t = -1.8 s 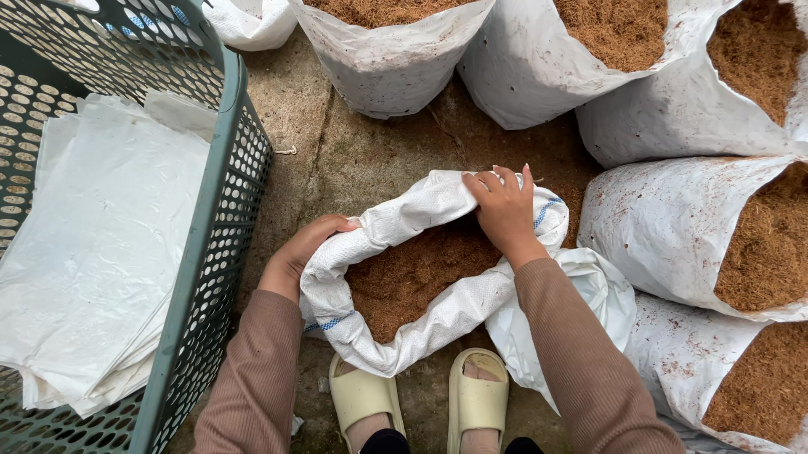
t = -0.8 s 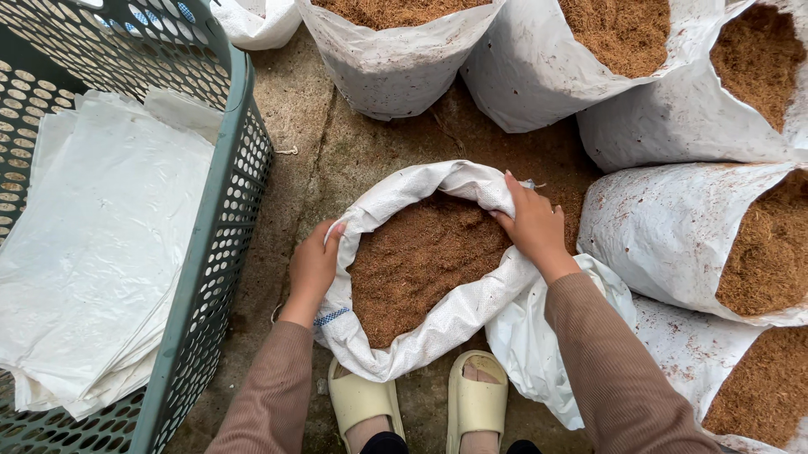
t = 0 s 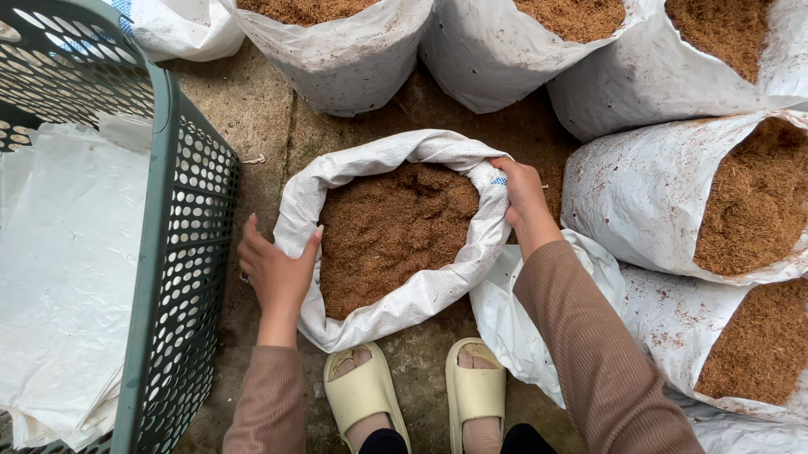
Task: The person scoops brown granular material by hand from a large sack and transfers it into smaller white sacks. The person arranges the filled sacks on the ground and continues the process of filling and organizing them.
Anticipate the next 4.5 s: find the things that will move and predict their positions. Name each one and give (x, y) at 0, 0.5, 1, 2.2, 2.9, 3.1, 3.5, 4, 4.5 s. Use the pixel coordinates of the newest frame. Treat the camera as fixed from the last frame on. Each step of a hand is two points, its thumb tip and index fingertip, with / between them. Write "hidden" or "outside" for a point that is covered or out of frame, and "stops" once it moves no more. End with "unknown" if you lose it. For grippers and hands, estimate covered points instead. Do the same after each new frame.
white woven sack with blue stripes: (395, 237) (394, 207) (401, 183) (397, 180) (400, 183) (400, 183) (400, 183) (396, 179) (412, 191)
small white plastic grow bag: (543, 313) (543, 313) (543, 313) (543, 313) (542, 336) (494, 309) (491, 300) (487, 290) (487, 290)
left hand: (317, 230)/(253, 219) (264, 213)/(280, 211) (308, 238)/(290, 242) (339, 270)/(340, 250) (473, 296)/(490, 268) (417, 311)/(435, 279) (425, 312)/(437, 283) (318, 226)/(262, 210) (319, 259)/(303, 252)
right hand: (492, 163)/(488, 164) (504, 137)/(500, 138) (479, 195)/(515, 143) (488, 213)/(498, 203) (507, 343)/(499, 311) (534, 317)/(536, 268) (528, 282)/(525, 241) (414, 219)/(403, 159) (389, 231)/(360, 162)

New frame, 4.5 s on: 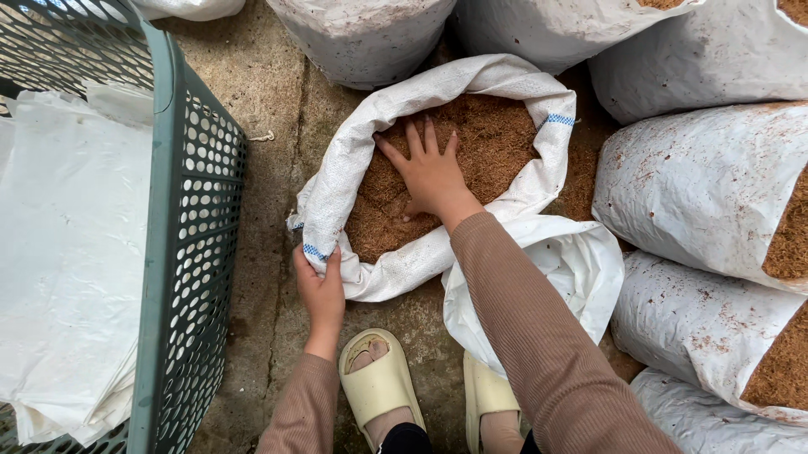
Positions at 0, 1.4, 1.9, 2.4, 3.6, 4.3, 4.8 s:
small white plastic grow bag: (537, 293) (537, 293) (537, 293) (537, 293) (557, 296) (555, 291) (548, 288)
left hand: (335, 248)/(317, 240) (332, 262)/(316, 253) (332, 257)/(315, 250) (328, 221)/(295, 212) (502, 283)/(492, 239) (506, 285)/(497, 242) (460, 284)/(459, 258)
right hand: (410, 217)/(380, 141) (408, 224)/(384, 178) (409, 218)/(386, 187) (409, 198)/(412, 146) (558, 238)/(580, 174) (520, 300)/(524, 257) (529, 302)/(524, 258)

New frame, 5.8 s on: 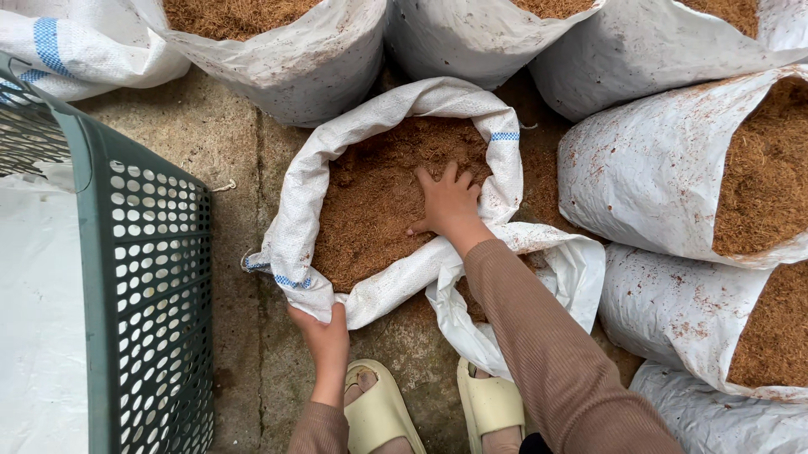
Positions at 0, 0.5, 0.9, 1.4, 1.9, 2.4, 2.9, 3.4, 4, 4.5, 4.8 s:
left hand: (335, 306)/(302, 293) (336, 305)/(305, 289) (343, 302)/(301, 290) (337, 316)/(289, 306) (355, 313)/(306, 302) (363, 310)/(323, 299) (358, 310)/(319, 300) (353, 312)/(315, 303) (321, 260)/(270, 265) (284, 261)/(253, 260) (289, 256)/(256, 244)
right hand: (409, 234)/(420, 169) (379, 260)/(387, 192) (396, 253)/(379, 222) (393, 233)/(387, 188) (499, 209)/(508, 168) (527, 304)/(533, 260) (498, 322)/(533, 262) (487, 299)/(485, 258) (527, 269)/(525, 273) (398, 261)/(393, 232) (410, 233)/(405, 209)

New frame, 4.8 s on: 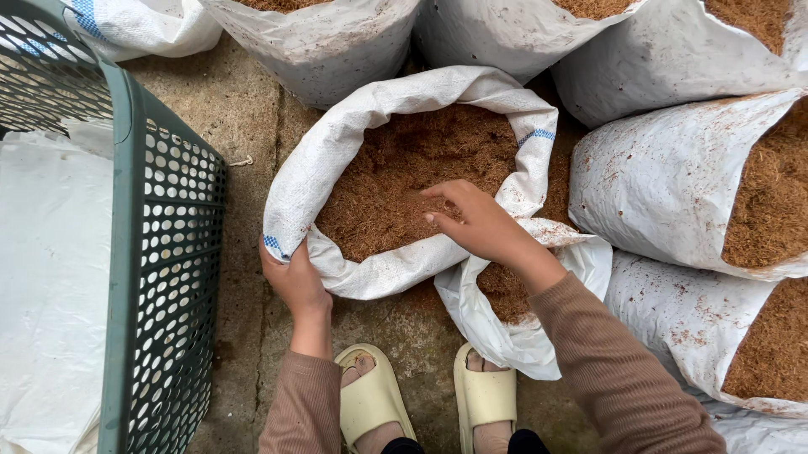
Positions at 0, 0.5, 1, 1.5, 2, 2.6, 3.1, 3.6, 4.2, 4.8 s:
white woven sack with blue stripes: (410, 180) (346, 185) (399, 173) (364, 186) (378, 185) (367, 191) (376, 204) (364, 217) stops
left hand: (305, 231)/(274, 216) (250, 222)/(204, 209) (428, 213)/(406, 186) (282, 239)/(248, 216) (330, 226)/(294, 201) (306, 257)/(257, 252) (304, 301)/(274, 276) (312, 331)/(261, 314) (484, 314)/(473, 290) (467, 312)/(454, 293)
right hand: (428, 216)/(424, 193) (434, 258)/(427, 231) (421, 266)/(425, 248) (427, 247)/(423, 230) (434, 217)/(430, 179) (359, 276)/(338, 198) (385, 243)/(353, 209) (385, 232)/(355, 220) (446, 262)/(427, 215) (502, 328)/(492, 290)

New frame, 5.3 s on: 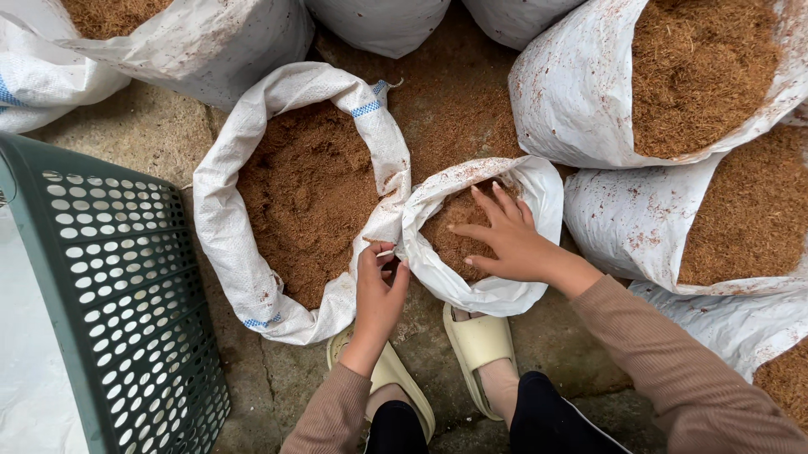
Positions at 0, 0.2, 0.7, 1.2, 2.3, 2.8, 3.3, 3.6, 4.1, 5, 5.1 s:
white woven sack with blue stripes: (300, 202) (300, 202) (313, 207) (323, 212) (325, 213) (330, 210) (331, 212) (323, 215) stops
left hand: (403, 263)/(391, 249) (314, 243)/(287, 229) (243, 213)/(231, 207) (258, 230)/(253, 214) (265, 237)/(251, 210) (274, 243)/(260, 212) (279, 247)/(259, 213) (262, 243)/(241, 214) (266, 241)/(244, 215) (260, 248)/(248, 232) (260, 251)/(248, 234)
right hand: (469, 262)/(456, 235) (451, 221)/(439, 198) (421, 226)/(409, 215) (342, 263)/(319, 213) (311, 224)/(295, 186) (303, 212)/(297, 167) (311, 221)/(302, 175) (306, 245)/(300, 191) (353, 268)/(298, 218) (332, 234)/(304, 230) (326, 236)/(304, 236)

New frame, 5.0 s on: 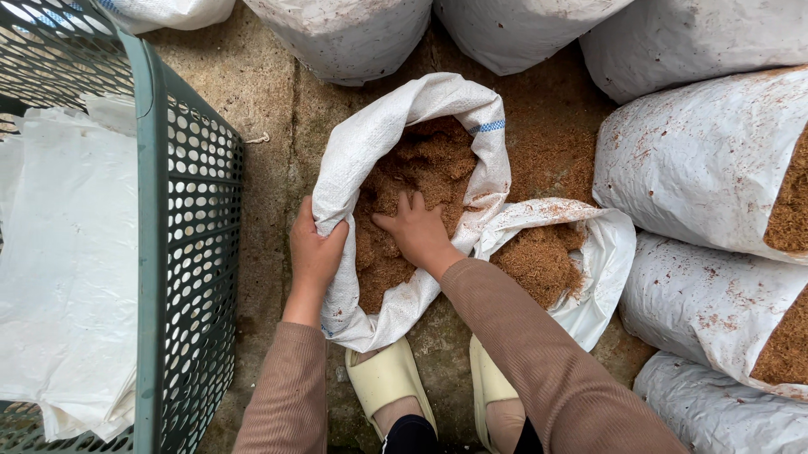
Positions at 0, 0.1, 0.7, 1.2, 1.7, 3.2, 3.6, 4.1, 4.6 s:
white woven sack with blue stripes: (408, 208) (409, 209) (397, 199) (397, 199) (397, 199) (397, 199) (402, 199) (410, 200) (427, 200)
left hand: (340, 223)/(331, 204) (341, 226)/(332, 206) (348, 187)/(313, 157) (502, 264)/(475, 227) (499, 289)/(481, 250) (417, 266)/(396, 232) (317, 240)/(296, 234) (327, 245)/(317, 224) (367, 258)/(354, 233)
right hand: (403, 228)/(375, 216) (398, 228)/(375, 222) (408, 213)/(404, 154) (543, 251)/(566, 181) (524, 296)/(507, 255) (535, 276)/(541, 240) (469, 220)/(469, 218) (368, 270)/(357, 180) (387, 272)/(383, 193)

